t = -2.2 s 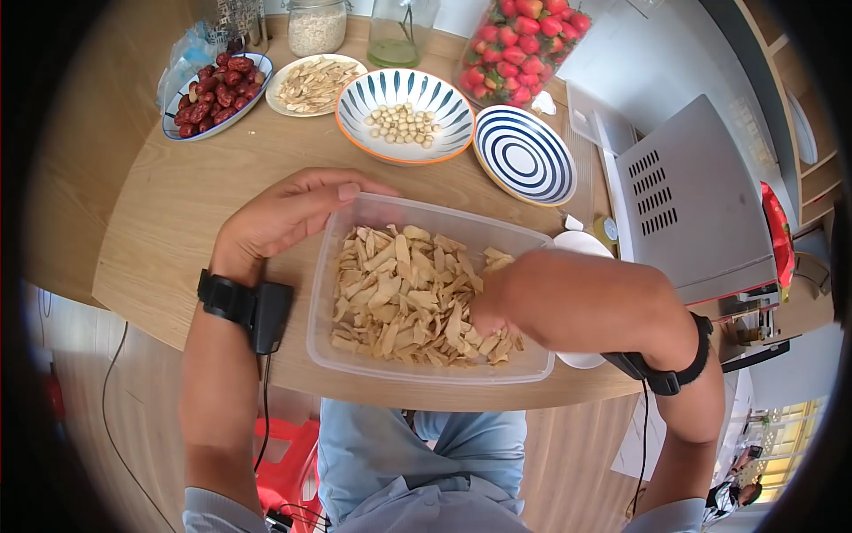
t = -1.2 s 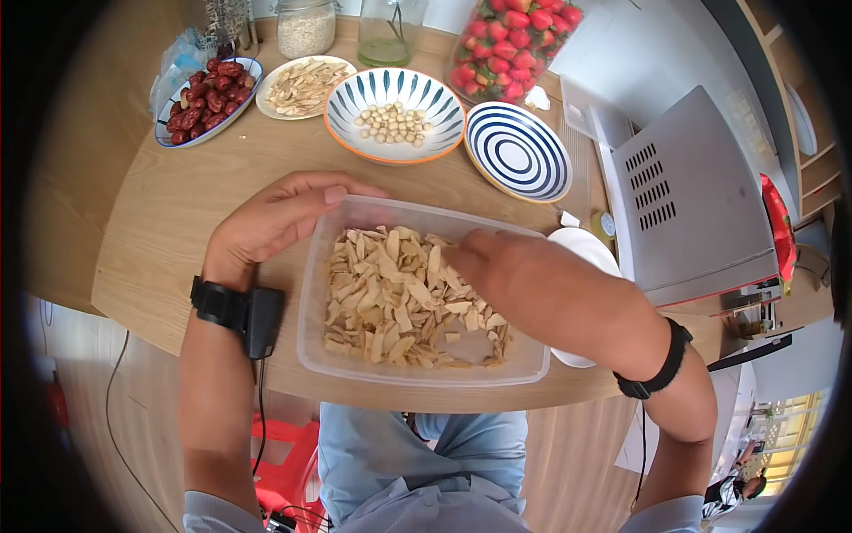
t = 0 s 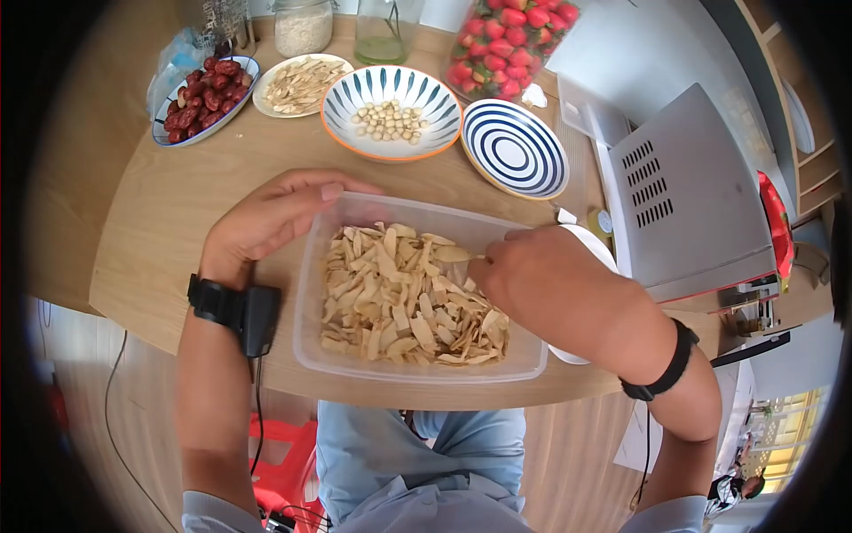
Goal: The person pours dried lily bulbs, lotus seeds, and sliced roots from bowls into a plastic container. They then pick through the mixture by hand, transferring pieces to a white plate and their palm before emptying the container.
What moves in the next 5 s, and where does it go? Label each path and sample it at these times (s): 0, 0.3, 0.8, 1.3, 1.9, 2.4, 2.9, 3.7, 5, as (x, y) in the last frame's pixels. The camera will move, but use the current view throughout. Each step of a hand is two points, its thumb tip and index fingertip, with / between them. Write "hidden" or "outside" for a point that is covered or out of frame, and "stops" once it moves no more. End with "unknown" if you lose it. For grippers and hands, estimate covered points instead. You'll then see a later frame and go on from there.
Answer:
right hand: (517, 291)/(506, 281) (497, 299)/(478, 280) (494, 324)/(469, 287) (501, 282)/(458, 271) (517, 282)/(510, 273) (515, 299)/(515, 296) (446, 118)/(444, 109) (470, 310)/(445, 300) (471, 268)/(438, 246)

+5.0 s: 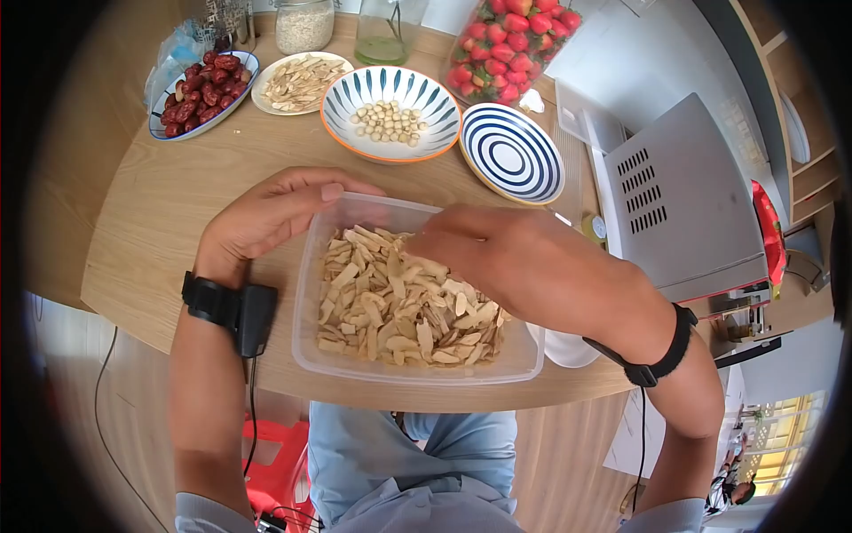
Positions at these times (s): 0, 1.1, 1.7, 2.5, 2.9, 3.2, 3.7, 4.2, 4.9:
handful of dried root slices: hidden hidden (471, 270) (611, 279) (591, 303) (591, 304) (581, 304) stops
right hand: (470, 270)/(437, 248) (472, 275)/(436, 266) (456, 293)/(439, 273) (589, 270)/(579, 262) (599, 294)/(578, 281) (600, 293)/(584, 275) (604, 292)/(598, 280) (592, 304)/(591, 299) (560, 163)/(553, 155)

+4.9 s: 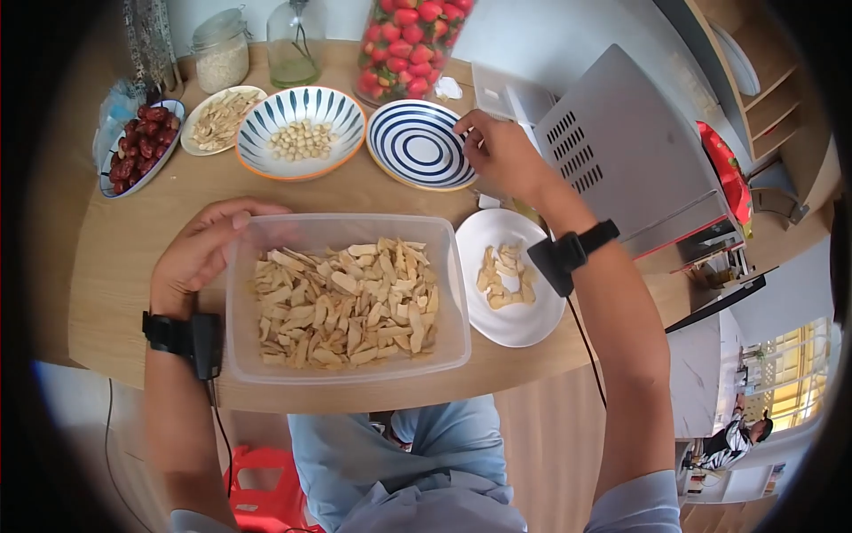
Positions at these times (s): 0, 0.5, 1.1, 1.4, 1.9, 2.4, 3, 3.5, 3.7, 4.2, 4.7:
small tan dried flake: (465, 135) (424, 142) stops
handful of dried root slices: hidden hidden hidden hidden hidden (381, 260) (384, 256) (449, 232) (509, 237) (524, 249) (525, 246)
right hand: (472, 143)/(464, 137) (393, 341)/(299, 306) (416, 334)/(321, 322) (360, 337)/(300, 334) (370, 309)/(341, 304) (368, 280)/(357, 274) (370, 262)/(362, 259) (435, 231)/(429, 227) (503, 227)/(497, 226) (518, 236)/(515, 236) (521, 234)/(518, 230)

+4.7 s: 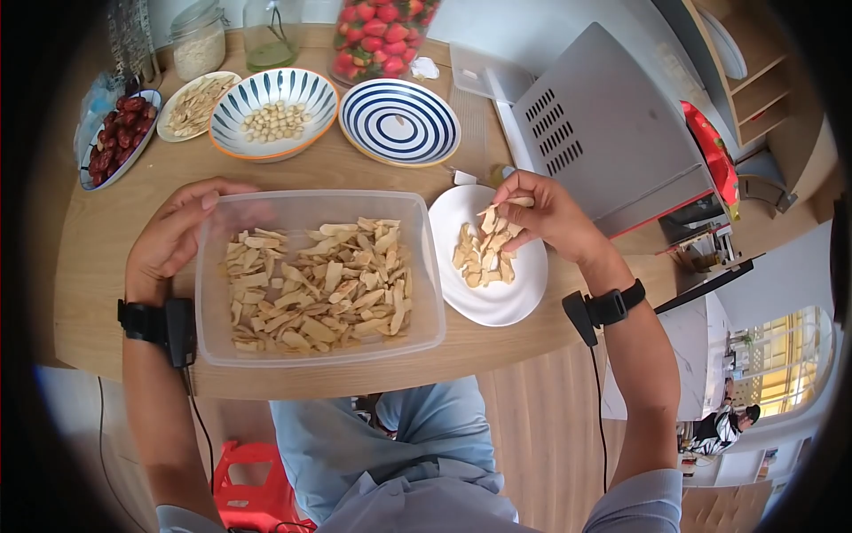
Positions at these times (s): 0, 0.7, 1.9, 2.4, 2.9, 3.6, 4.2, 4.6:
handful of dried root slices: (502, 221) (488, 245) hidden hidden hidden hidden hidden hidden
handful of dried root slices: hidden hidden hidden (353, 280) (370, 233) (379, 208) (510, 212) (513, 228)
right hand: (497, 209)/(495, 205) (520, 216)/(497, 202) (375, 302)/(335, 290) (362, 276)/(354, 266) (360, 233)/(355, 232) (377, 197)/(364, 211) (507, 190)/(495, 200) (511, 212)/(499, 215)

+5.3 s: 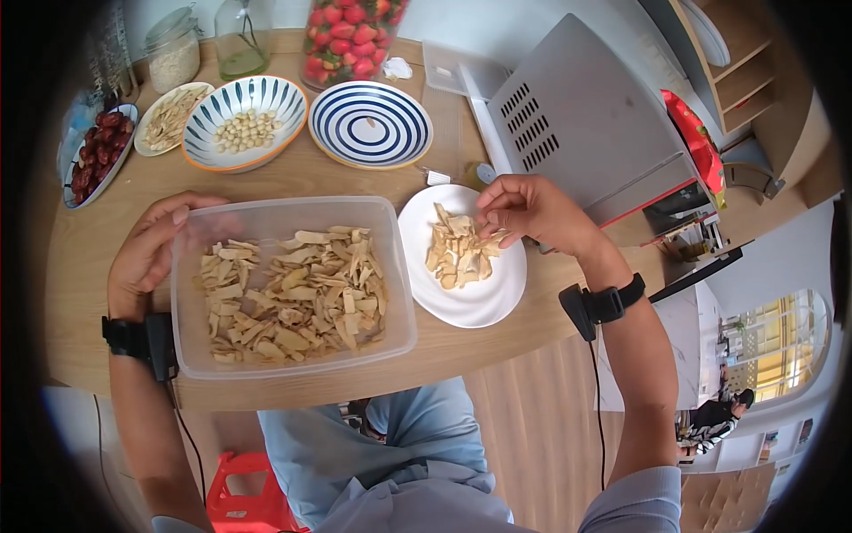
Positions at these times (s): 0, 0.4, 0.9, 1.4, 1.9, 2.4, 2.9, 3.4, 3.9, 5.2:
handful of dried root slices: hidden hidden hidden hidden (322, 274) (330, 240) (345, 228) (463, 221) (485, 243) hidden
right hand: (493, 218)/(482, 212) (500, 216)/(481, 211) (360, 302)/(295, 266) (341, 295)/(305, 289) (337, 274)/(323, 262) (330, 239)/(321, 233) (338, 230)/(333, 223) (458, 225)/(454, 218) (483, 221)/(473, 227) (353, 300)/(321, 299)

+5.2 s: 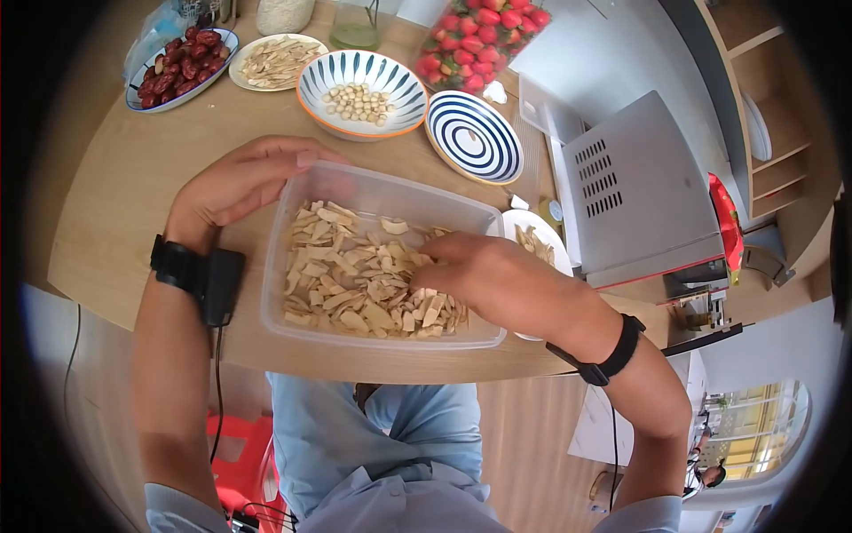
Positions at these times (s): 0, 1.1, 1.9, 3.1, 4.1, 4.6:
handful of dried root slices: hidden (458, 236) (549, 239) (545, 264) hidden hidden
right hand: (455, 290)/(423, 282) (457, 259)/(441, 248) (558, 230)/(544, 234) (572, 241)/(559, 237) (457, 295)/(422, 284) (458, 271)/(439, 258)

